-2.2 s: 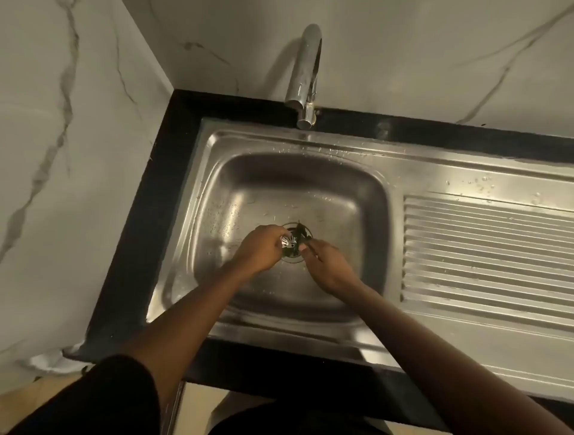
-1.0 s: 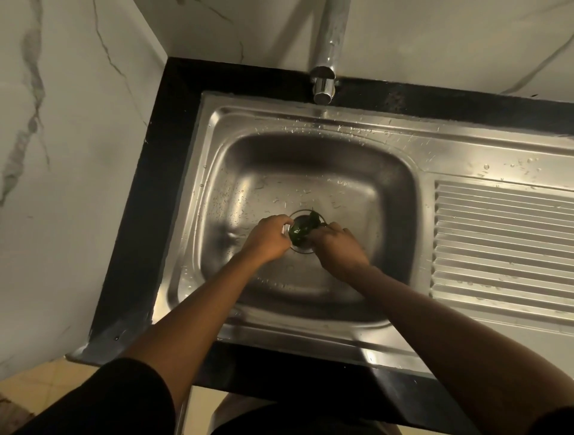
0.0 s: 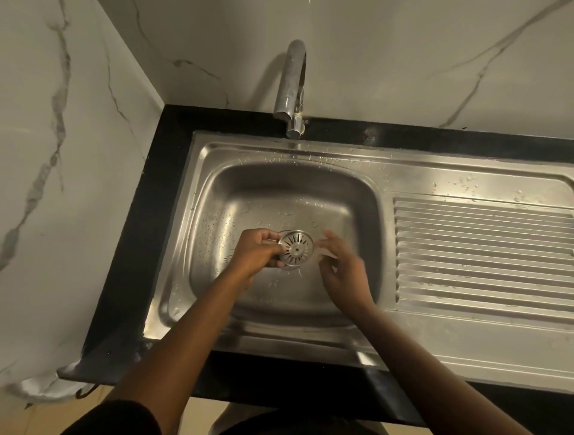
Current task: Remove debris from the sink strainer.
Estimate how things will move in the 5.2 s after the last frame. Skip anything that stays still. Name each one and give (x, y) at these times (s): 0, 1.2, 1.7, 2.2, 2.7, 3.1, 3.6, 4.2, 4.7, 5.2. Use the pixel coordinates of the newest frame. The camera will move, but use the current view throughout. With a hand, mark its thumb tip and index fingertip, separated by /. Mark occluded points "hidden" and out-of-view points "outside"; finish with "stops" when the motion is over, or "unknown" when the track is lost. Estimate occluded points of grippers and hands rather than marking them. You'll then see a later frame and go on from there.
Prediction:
round metal sink strainer: (296, 248) (370, 135) stops
clump of green leaves with pale scraps: (292, 244) (292, 244) (292, 244) (288, 246) (286, 247) (293, 246) (303, 244) (296, 265) (289, 266) (285, 272)
left hand: (282, 252)/(281, 243) (314, 195)/(316, 190) (282, 213)/(285, 207) (263, 242)/(267, 235) (268, 246)/(272, 239) (266, 246)/(270, 240) (253, 248)/(263, 240) (271, 257)/(282, 242) (266, 255)/(279, 248) (269, 259)/(274, 255)
right hand: (322, 258)/(314, 247) (370, 151)/(376, 145) (331, 215)/(323, 213) (301, 267)/(280, 247) (297, 268)/(286, 247) (297, 265)/(290, 258) (297, 250)/(297, 246) (300, 269)/(290, 266) (294, 270)/(288, 266) (287, 277)/(283, 273)

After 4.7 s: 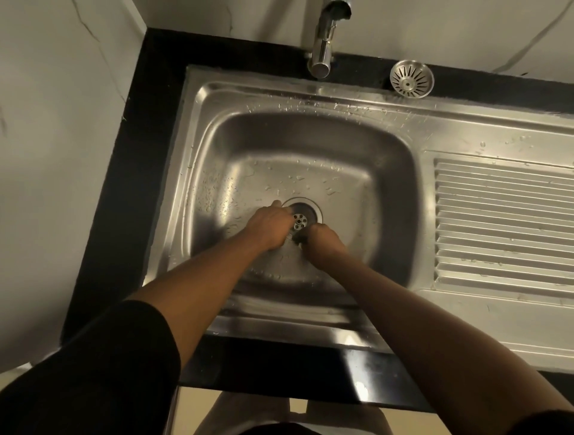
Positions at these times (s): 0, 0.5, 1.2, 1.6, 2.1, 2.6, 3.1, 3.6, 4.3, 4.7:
clump of green leaves with pale scraps: (300, 238) (297, 244) (341, 241) (326, 295) outside (174, 398) (181, 375) hidden hidden hidden
small bunch of green leaves: (291, 223) (289, 226) (279, 228) (251, 288) outside (159, 419) (173, 382) hidden hidden hidden
left hand: (276, 225)/(290, 217) (280, 230)/(285, 225) (279, 231)/(279, 229) (262, 292)/(260, 287) outside (157, 431)/(159, 425) (179, 391)/(176, 381) (154, 411)/(155, 398) outside outside
right hand: (307, 242)/(299, 237) (300, 250)/(295, 245) (326, 239)/(327, 236) (303, 281)/(305, 269) outside/(171, 434) (171, 393)/(182, 372) (185, 363)/(185, 350) (178, 387)/(174, 379) outside outside/(351, 423)

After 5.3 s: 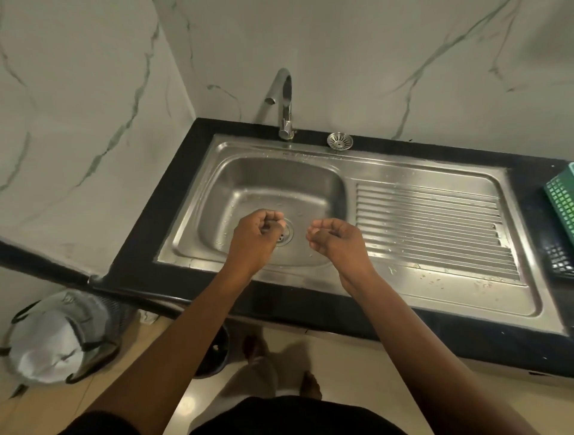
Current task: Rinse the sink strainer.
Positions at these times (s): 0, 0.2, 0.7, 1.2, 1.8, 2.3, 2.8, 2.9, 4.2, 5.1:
round metal sink strainer: (340, 141) (340, 141) (340, 141) (340, 141) (340, 141) (340, 141) (292, 154) (284, 156) (276, 153) (267, 153)
left hand: (282, 222)/(283, 216) (282, 209)/(283, 205) (272, 149)/(271, 145) (286, 119)/(284, 128) (275, 127)/(276, 125) (259, 162)/(262, 157) (259, 152)/(264, 152) (263, 154)/(267, 157) (271, 154)/(278, 163) (247, 153)/(266, 164)
right hand: (314, 232)/(312, 227) (313, 222)/(311, 217) (298, 192)/(297, 185) (304, 180)/(302, 174) (325, 156)/(325, 157) (337, 147)/(345, 154) (303, 154)/(305, 150) (295, 154)/(297, 150) (279, 135)/(278, 138) (278, 141)/(270, 138)

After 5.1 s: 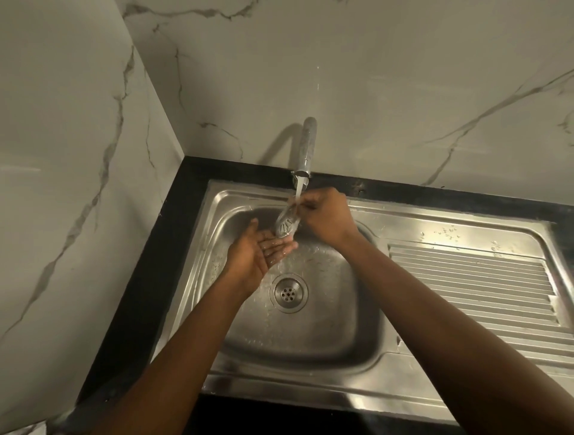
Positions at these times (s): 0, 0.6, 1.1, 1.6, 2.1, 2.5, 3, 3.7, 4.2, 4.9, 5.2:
round metal sink strainer: (287, 222) (298, 215) (287, 216) (302, 214) (297, 222) (282, 213) (317, 237) (323, 238) (314, 246) (290, 293) (289, 292)
left hand: (261, 224)/(285, 234) (286, 216)/(286, 205) (270, 218)/(275, 216) (282, 206)/(287, 220) (288, 222)/(285, 215) (269, 206)/(269, 202) (287, 172)/(290, 177) (290, 180)/(295, 183) (293, 253)/(294, 246) (275, 291)/(278, 286) (275, 290)/(279, 286)
right hand: (301, 208)/(292, 206) (309, 216)/(303, 213) (295, 204)/(292, 205) (314, 203)/(309, 208) (310, 234)/(307, 218) (296, 221)/(292, 218) (337, 234)/(333, 240) (340, 229)/(340, 240) (329, 238)/(335, 239) (304, 293)/(304, 288) (309, 293)/(305, 286)

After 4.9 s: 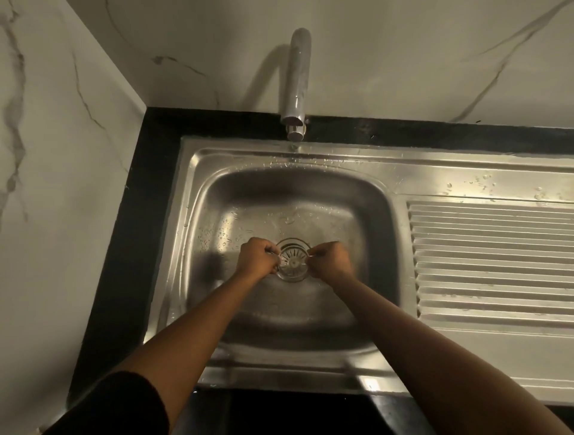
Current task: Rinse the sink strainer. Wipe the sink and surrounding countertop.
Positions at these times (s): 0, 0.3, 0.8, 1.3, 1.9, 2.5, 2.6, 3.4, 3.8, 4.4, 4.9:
left hand: (275, 261)/(279, 256) (276, 260)/(280, 255) (283, 258)/(279, 255) (287, 245)/(289, 247) (400, 298)/(403, 288) outside outside outside outside outside outside
right hand: (308, 261)/(308, 255) (314, 260)/(310, 252) (313, 259)/(310, 254) (328, 259)/(319, 253) (431, 315)/(423, 300) outside outside outside outside outside outside

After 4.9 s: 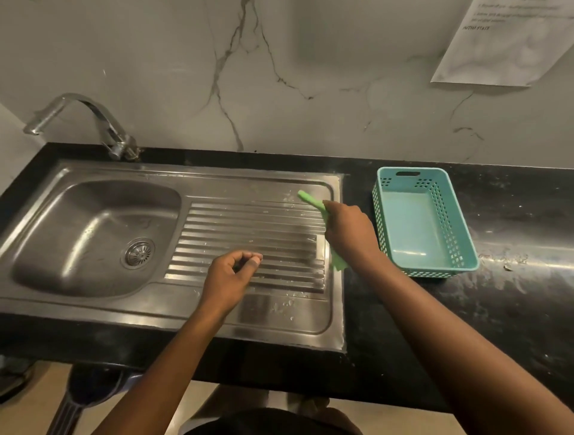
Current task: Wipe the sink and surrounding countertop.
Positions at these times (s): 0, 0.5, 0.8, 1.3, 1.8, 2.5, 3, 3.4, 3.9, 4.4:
green cleaning cloth: (327, 224) (315, 262) (221, 256) (301, 271) (190, 264) (287, 288) (195, 288) (286, 299) (166, 283) (291, 310)
left hand: (255, 258)/(261, 256) (209, 254)/(215, 254) (175, 253)/(180, 254) (157, 266)/(161, 266) (137, 268)/(140, 268) (141, 263)/(148, 264) (145, 260)/(148, 263) (139, 264)/(142, 264) (129, 263)/(131, 264) (133, 262)/(136, 263)
right hand: (335, 220)/(327, 210) (293, 267)/(304, 249) (196, 273)/(205, 245) (287, 282)/(294, 260) (168, 283)/(176, 258) (265, 290)/(280, 271) (181, 305)/(180, 282) (273, 314)/(278, 288) (134, 310)/(139, 281) (279, 323)/(284, 298)

